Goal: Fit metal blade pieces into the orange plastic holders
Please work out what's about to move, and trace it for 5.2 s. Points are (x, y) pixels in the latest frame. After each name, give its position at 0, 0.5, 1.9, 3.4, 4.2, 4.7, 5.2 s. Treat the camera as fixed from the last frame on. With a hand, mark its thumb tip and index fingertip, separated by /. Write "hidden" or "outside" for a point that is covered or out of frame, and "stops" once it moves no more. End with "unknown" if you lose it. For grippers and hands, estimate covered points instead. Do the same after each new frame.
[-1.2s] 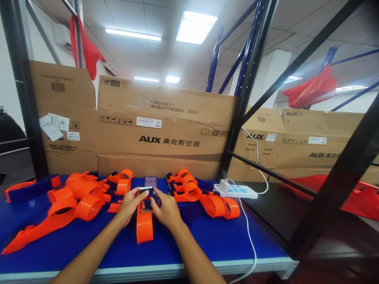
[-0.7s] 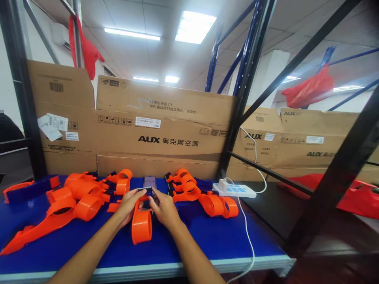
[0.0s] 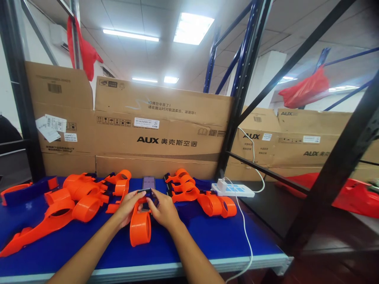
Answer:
orange plastic tape holder: (140, 223) (128, 227) (135, 219) (131, 219) (135, 221) (136, 213) (136, 206)
thin metal blade: hidden hidden hidden hidden (149, 188) (158, 188) (145, 194)
left hand: (146, 192)/(145, 194) (143, 192)/(141, 197) (142, 189)/(139, 191) (138, 183)/(140, 192) (145, 187)/(146, 189) unknown
right hand: (149, 199)/(148, 189) (158, 191)/(152, 194) (159, 198)/(155, 192) (151, 201)/(148, 195) (156, 188)/(155, 191) (162, 188)/(160, 190) (149, 197)/(146, 193)

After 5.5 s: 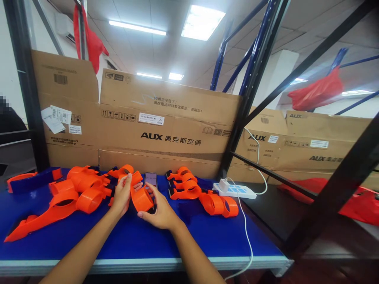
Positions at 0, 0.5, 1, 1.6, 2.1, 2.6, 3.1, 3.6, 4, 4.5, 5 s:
orange plastic tape holder: (141, 196) (162, 180) (153, 179) (134, 177) (126, 188) (131, 190) stops
orange plastic tape holder: (124, 170) (124, 170) (124, 170) (124, 170) (126, 170) (129, 162) (160, 175) (163, 190) (152, 200) (152, 202) (136, 196)
left hand: (131, 173)/(133, 175) (142, 181)/(142, 175) (129, 181)/(126, 171) (128, 180)/(126, 174) (122, 166)/(125, 165) (126, 160)/(128, 157) (150, 170)/(159, 163) (160, 173)/(162, 170) (152, 177)/(153, 178) (153, 178)/(153, 179) (139, 170)/(145, 173)
right hand: (140, 214)/(146, 183) (167, 181)/(165, 182) (157, 184)/(156, 182) (143, 177)/(139, 183) (133, 190)/(134, 189) (146, 181)/(147, 178) (170, 166)/(160, 168) (166, 176)/(167, 167) (159, 183)/(159, 179) (161, 182)/(160, 191) (168, 183)/(166, 183)

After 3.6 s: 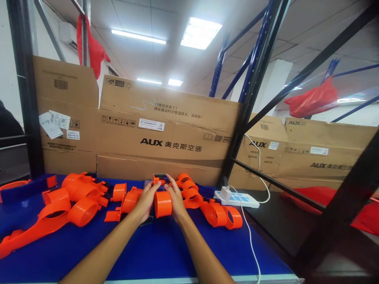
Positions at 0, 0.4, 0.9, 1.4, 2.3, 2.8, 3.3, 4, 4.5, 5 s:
orange plastic tape holder: (162, 200) (150, 211) (151, 213) (134, 207) (140, 211) (141, 212) (150, 214) (154, 227) (148, 224) (150, 225)
left hand: (160, 181)/(161, 178) (152, 186)/(152, 186) (153, 187)/(153, 188) (138, 178)/(144, 181) (141, 181)/(146, 188) (143, 181)/(148, 191) (151, 187)/(150, 192) (157, 190)/(157, 195) stops
right hand: (166, 184)/(166, 174) (158, 192)/(158, 187) (161, 191)/(159, 200) (168, 192)/(165, 192) (154, 211)/(152, 200) (159, 209)/(158, 215) (164, 197)/(162, 186) (162, 200)/(157, 189) (159, 200)/(157, 185) (159, 201)/(158, 185)

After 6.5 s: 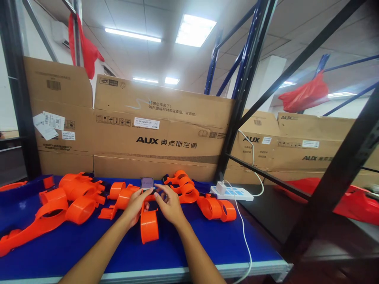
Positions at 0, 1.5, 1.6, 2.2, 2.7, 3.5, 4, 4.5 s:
orange plastic tape holder: (149, 222) (147, 221) (147, 222) (130, 212) (140, 210) (158, 190) (134, 194) (131, 194)
thin metal blade: hidden (155, 189) (155, 188) (167, 182) (152, 195) hidden hidden hidden
left hand: (153, 187)/(152, 191) (154, 189)/(155, 187) (156, 191)/(157, 186) (134, 181)/(143, 178) (140, 181)/(142, 179) (140, 205)/(141, 189) (122, 203)/(124, 184) (107, 201)/(107, 184)
right hand: (156, 193)/(155, 185) (158, 188)/(155, 188) (157, 189)/(155, 190) (169, 183)/(164, 185) (154, 196)/(151, 197) (164, 184)/(162, 179) (135, 185)/(136, 187) unknown

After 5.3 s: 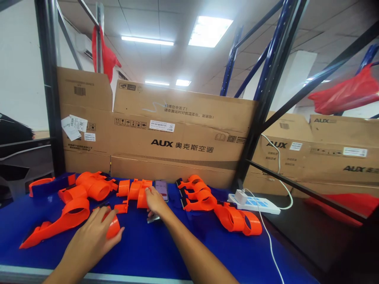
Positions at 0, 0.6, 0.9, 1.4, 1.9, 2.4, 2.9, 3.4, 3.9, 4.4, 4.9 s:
orange plastic tape holder: (111, 225) (124, 230) (129, 238) (133, 246) (156, 225) (164, 214) (168, 217) (172, 206) (172, 207) (170, 209) (171, 212)
left hand: (119, 224)/(119, 210) (128, 237)/(137, 223) (130, 245)/(140, 232) (133, 257)/(144, 246) (158, 246)/(165, 219) (166, 184)/(167, 184) (167, 185)/(167, 184) (173, 181)/(172, 180) (170, 185)/(169, 184) (168, 189)/(168, 186) (164, 187)/(163, 185)
right hand: (145, 186)/(144, 189) (142, 188)/(139, 194) (148, 185)/(144, 193) (147, 196)/(146, 200) unknown

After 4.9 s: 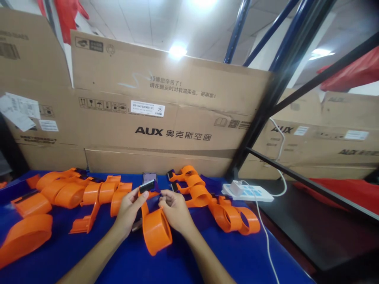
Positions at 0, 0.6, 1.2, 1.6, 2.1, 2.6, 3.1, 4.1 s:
orange plastic tape holder: (156, 226) (136, 221) (142, 235) (147, 235) (150, 242) (139, 243) (148, 240) (143, 234)
left hand: (148, 192)/(149, 186) (136, 185)/(135, 190) (148, 194)/(149, 193) (150, 197)/(150, 195) (153, 198)/(154, 198) (150, 197)/(151, 201) (151, 197)/(152, 198) (147, 194)/(147, 194)
right hand: (160, 200)/(158, 198) (174, 198)/(170, 196) (175, 207)/(172, 209) (156, 206)/(156, 188) (157, 207)/(153, 195) (155, 209)/(152, 190) (156, 208)/(153, 191) (171, 196)/(168, 196)

